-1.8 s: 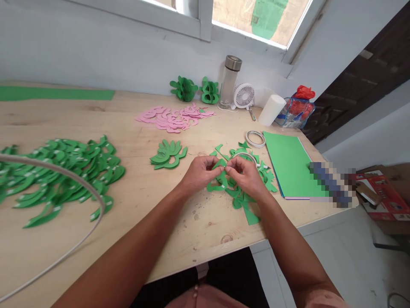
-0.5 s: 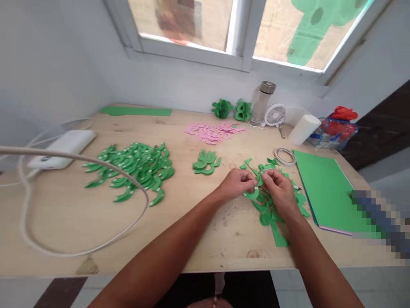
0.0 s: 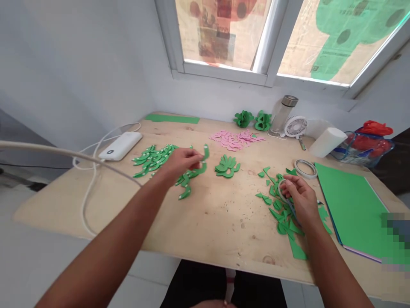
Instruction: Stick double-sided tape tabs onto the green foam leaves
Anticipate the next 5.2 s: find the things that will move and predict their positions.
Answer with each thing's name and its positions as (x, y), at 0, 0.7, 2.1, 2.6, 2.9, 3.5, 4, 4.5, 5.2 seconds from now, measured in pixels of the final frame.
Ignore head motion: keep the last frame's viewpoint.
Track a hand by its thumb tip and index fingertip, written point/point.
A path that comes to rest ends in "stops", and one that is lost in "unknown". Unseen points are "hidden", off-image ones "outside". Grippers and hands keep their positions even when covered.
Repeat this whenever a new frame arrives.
white double-sided tape roll: (286, 191) (285, 191) (290, 191) (289, 191) (290, 193) (289, 183) (279, 177) stops
blue-handled thread snips: hidden hidden (298, 211) (293, 205) (311, 193) (337, 179) (303, 176) (295, 177) (294, 177)
curved green foam leaf: (205, 155) (191, 156) hidden hidden hidden hidden hidden hidden hidden
curved green foam leaf: hidden hidden (252, 183) (241, 187) stops
left hand: (206, 158)/(202, 164) (189, 157)/(191, 157) (252, 189)/(251, 187) (275, 198)/(276, 199) (283, 200)/(284, 201) (288, 192)/(289, 195) (279, 183)/(276, 183) (278, 181)/(277, 176) (278, 182)/(277, 176)
right hand: (285, 180)/(284, 178) (284, 180)/(282, 179) (297, 188)/(294, 189) (293, 201)/(294, 205) (311, 192)/(313, 198) (339, 178)/(336, 182) (308, 172)/(291, 176) (296, 175)/(285, 182) (295, 176)/(284, 183)

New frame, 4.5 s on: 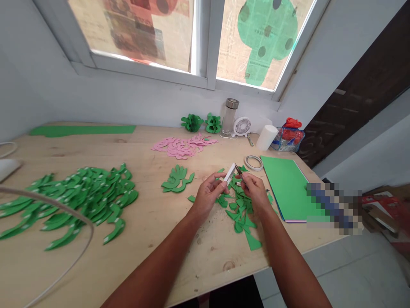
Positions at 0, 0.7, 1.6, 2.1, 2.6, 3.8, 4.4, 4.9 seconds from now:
blue-handled thread snips: (242, 175) (242, 175) (236, 175) stops
right hand: (243, 173)/(237, 181) (242, 174)/(236, 182) (238, 178)/(232, 184) stops

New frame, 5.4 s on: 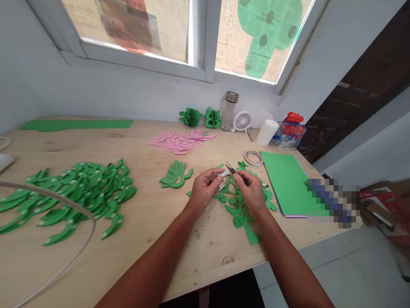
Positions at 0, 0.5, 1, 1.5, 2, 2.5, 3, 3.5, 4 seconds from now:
left hand: (226, 177)/(226, 173) (223, 177)/(225, 172) (225, 179)/(226, 174) (226, 177)/(226, 175) (226, 176)/(224, 178) (226, 176)/(224, 179) (226, 177)/(224, 179) (226, 177)/(224, 180) (220, 172)/(217, 173)

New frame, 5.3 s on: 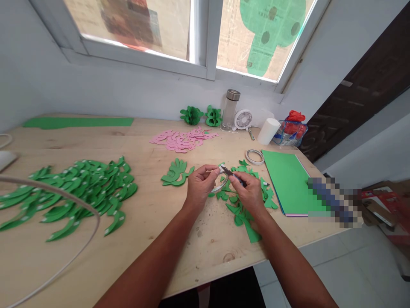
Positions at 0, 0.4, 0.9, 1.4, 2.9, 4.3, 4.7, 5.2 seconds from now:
white double-sided tape roll: (219, 180) (219, 179) (218, 178) (226, 173) (237, 181) stops
blue-handled thread snips: (234, 175) (235, 176) (238, 172) (254, 167) (247, 169) (220, 184) stops
left hand: (221, 171)/(219, 172) (221, 170)/(219, 171) (218, 169)/(218, 169) (231, 175)/(231, 168) (199, 187)/(203, 186) (207, 175)/(208, 176) (209, 178)/(208, 181) (203, 180)/(206, 182)
right hand: (230, 178)/(227, 178) (231, 177)/(228, 178) (235, 174)/(235, 172) (250, 169)/(251, 165) (243, 172)/(243, 168) (220, 189)/(220, 183) (218, 192)/(218, 184) (218, 192)/(218, 185)

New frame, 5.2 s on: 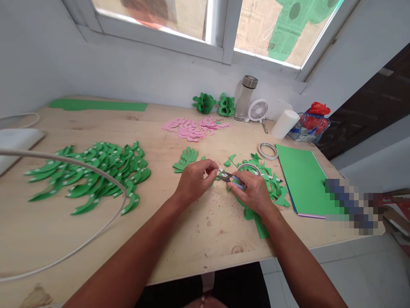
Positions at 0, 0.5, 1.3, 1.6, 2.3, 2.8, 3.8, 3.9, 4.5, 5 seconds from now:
curved green foam leaf: (216, 180) (216, 180) (216, 183) (215, 182) (214, 181) (218, 197) (216, 200) stops
left hand: (215, 171)/(218, 174) (202, 178)/(202, 184) (197, 181)/(195, 188) (197, 180)/(195, 187) (195, 178)/(197, 183) (202, 196)/(200, 201) (196, 200)/(199, 206) (196, 200)/(199, 205) (196, 202)/(198, 204) (197, 202)/(196, 202)

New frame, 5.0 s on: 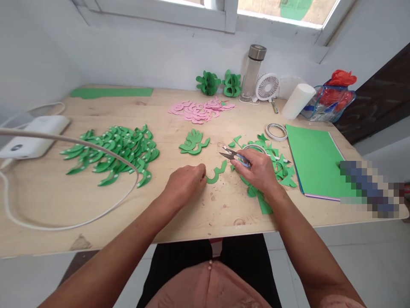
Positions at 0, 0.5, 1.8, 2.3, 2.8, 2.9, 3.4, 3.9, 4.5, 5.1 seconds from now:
blue-handled thread snips: (236, 157) (236, 157) (235, 157) (235, 158) (235, 158) (235, 158) (233, 160) (229, 162) (226, 164) (223, 169)
left hand: (201, 179)/(201, 180) (201, 181)/(201, 181) (201, 187)/(203, 183) (201, 184)/(203, 182) (201, 184)/(205, 183) (201, 184)/(205, 183) (203, 184)/(205, 183) (205, 183)/(207, 183) stops
right hand: (233, 161)/(233, 157) (233, 161)/(233, 157) (232, 161)/(233, 157) (232, 161)/(233, 157) (232, 162)/(232, 158) (232, 162)/(233, 158) (230, 163)/(230, 159) (226, 166)/(227, 161) (224, 168)/(226, 165) (220, 174)/(224, 174)

